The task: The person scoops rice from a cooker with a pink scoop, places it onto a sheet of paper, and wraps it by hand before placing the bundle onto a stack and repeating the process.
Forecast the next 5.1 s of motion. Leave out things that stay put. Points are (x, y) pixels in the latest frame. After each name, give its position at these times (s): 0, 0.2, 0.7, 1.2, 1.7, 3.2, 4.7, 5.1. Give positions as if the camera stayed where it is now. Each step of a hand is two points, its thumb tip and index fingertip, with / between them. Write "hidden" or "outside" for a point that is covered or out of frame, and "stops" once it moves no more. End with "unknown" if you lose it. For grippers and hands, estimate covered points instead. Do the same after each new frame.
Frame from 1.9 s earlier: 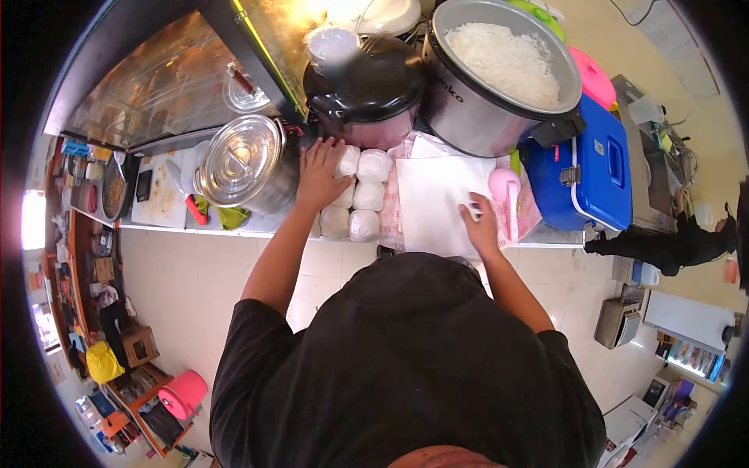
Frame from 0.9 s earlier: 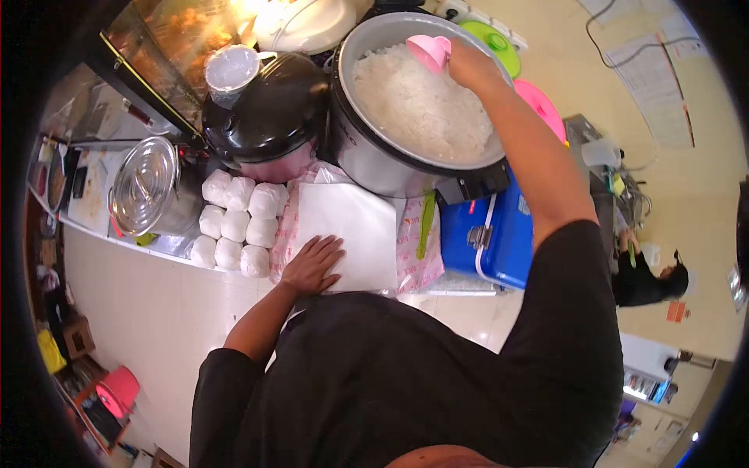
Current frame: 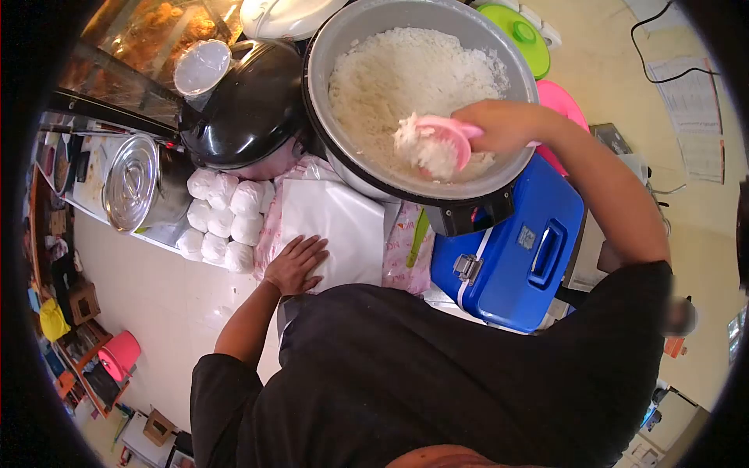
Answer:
pink rice scoop: (446, 140) (420, 56) (416, 44) (457, 59) (468, 141) (448, 90) (433, 125) (434, 159)
right hand: (465, 148)/(455, 135) (443, 83)/(443, 70) (448, 46)/(443, 33) (485, 56)/(483, 45) (499, 151)/(493, 139) (480, 89)/(477, 78) (472, 124)/(472, 116) (468, 155)/(464, 141)

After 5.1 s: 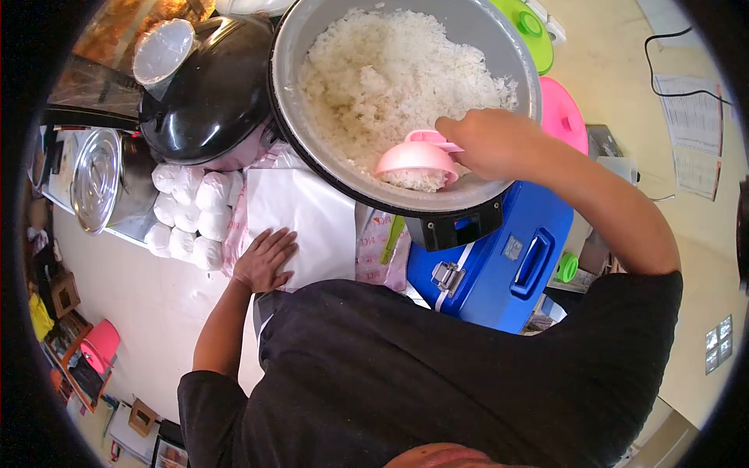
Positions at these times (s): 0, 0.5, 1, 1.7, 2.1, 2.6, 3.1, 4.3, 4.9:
pink rice scoop: (418, 159) (417, 119) (415, 159) (495, 135) (340, 275) (285, 233) (290, 240) (281, 251) (289, 246)
portion of white rice: hidden hidden (412, 177) (479, 128) (327, 265) hidden hidden hidden hidden
left hand: (289, 274)/(294, 245) (289, 275)/(294, 245) (289, 275)/(294, 245) (289, 276)/(293, 245) (272, 269)/(269, 238) (271, 270)/(260, 235) (281, 259)/(285, 216) (269, 274)/(262, 238) unknown
right hand: (458, 157)/(454, 140) (461, 110)/(454, 91) (451, 155)/(455, 141) (493, 198)/(486, 174) (351, 302)/(340, 278) (287, 262)/(303, 231) (299, 250)/(318, 225) (280, 278)/(294, 245) (298, 272)/(302, 237)

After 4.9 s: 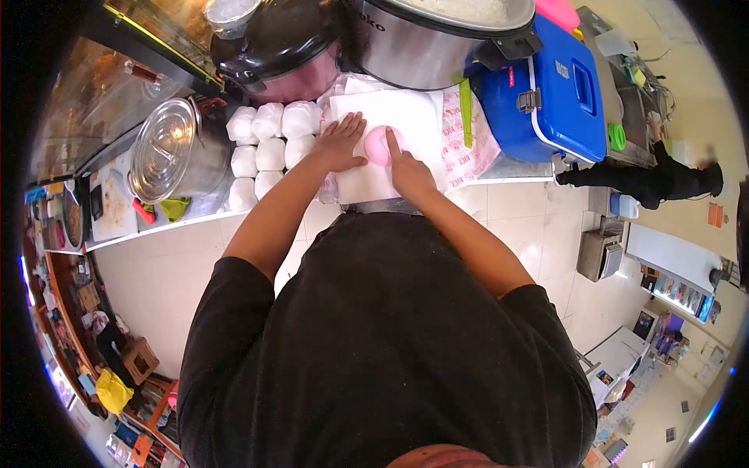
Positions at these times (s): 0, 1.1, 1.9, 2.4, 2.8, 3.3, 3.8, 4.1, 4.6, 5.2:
pink rice scoop: (382, 145) (454, 106) stops
white paper rice wrapper: (386, 145) (386, 145) (386, 145) (388, 145) (387, 146) (393, 165) (389, 163) (390, 163) (384, 159) (382, 156)
right hand: (398, 166)/(393, 129) (415, 196)/(416, 170) (425, 178)/(425, 170) (426, 170)/(427, 167) (432, 181)/(432, 175) (442, 172)/(450, 187) (432, 162)/(438, 172) (435, 161)/(441, 165) (418, 133)/(419, 118) (419, 126)/(420, 110)

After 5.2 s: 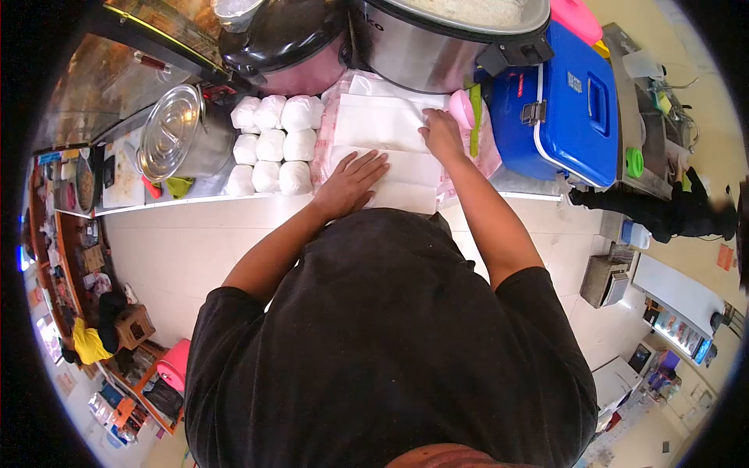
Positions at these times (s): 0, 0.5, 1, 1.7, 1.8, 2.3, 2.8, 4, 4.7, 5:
right hand: (421, 129)/(424, 113) (418, 134)/(421, 127) (424, 155)/(431, 130) (435, 172)/(434, 165) (434, 170)/(434, 162) (440, 172)/(439, 164) (392, 188)/(386, 169) (404, 140)/(400, 134) (409, 162)/(405, 148) (405, 160)/(406, 149)

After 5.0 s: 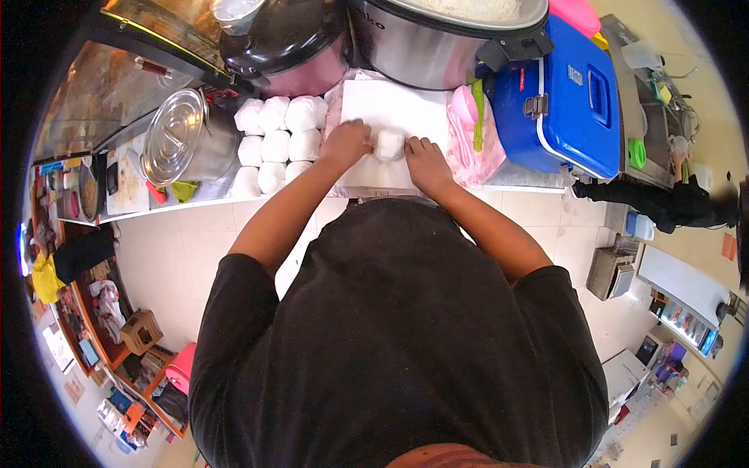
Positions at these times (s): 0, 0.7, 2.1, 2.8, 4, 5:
pink rice scoop: (465, 106) (465, 106) (463, 108) outside (472, 9) (428, 2)
white paper rice wrapper: (389, 145) (356, 159) (289, 146) (285, 153) stops
left hand: (366, 152)/(366, 136) (347, 178)/(342, 130) (289, 164)/(269, 140) (393, 156)/(386, 133) stops
right hand: (410, 157)/(410, 146) (356, 160)/(346, 141) (456, 138)/(474, 104) outside (497, 9)/(483, 5) outside

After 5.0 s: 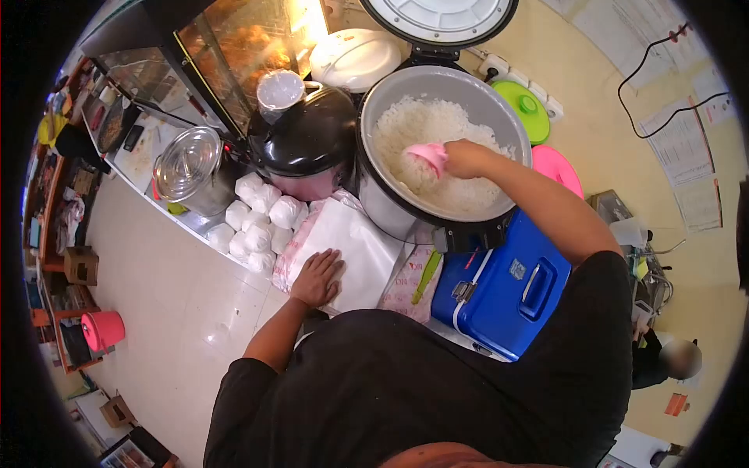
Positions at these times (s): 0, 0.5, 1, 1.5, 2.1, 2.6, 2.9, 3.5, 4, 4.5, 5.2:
pink rice scoop: (427, 158) (458, 187) (457, 150) (442, 193) (424, 181) (446, 150) (443, 175) (462, 192) (463, 213) (339, 272) (393, 279)
portion of white rice: hidden hidden hidden hidden hidden hidden hidden (458, 205) (460, 208) (389, 242) (337, 266)
left hand: (335, 285)/(341, 263) (336, 283)/(341, 261) (337, 283)/(341, 261) (336, 283)/(341, 260) (335, 284)/(340, 261) (336, 283)/(341, 261) (335, 283)/(340, 261) (335, 283)/(340, 260) (335, 282)/(341, 259) (318, 289)/(315, 258) (307, 291)/(311, 264)
right hand: (446, 163)/(449, 161) (474, 196)/(470, 192) (473, 149)/(465, 135) (464, 195)/(462, 186) (450, 182)/(449, 177) (471, 157)/(470, 147) (470, 170)/(468, 164) (484, 189)/(480, 180) (445, 257)/(446, 253) (347, 285)/(354, 261) (388, 289)/(410, 278)

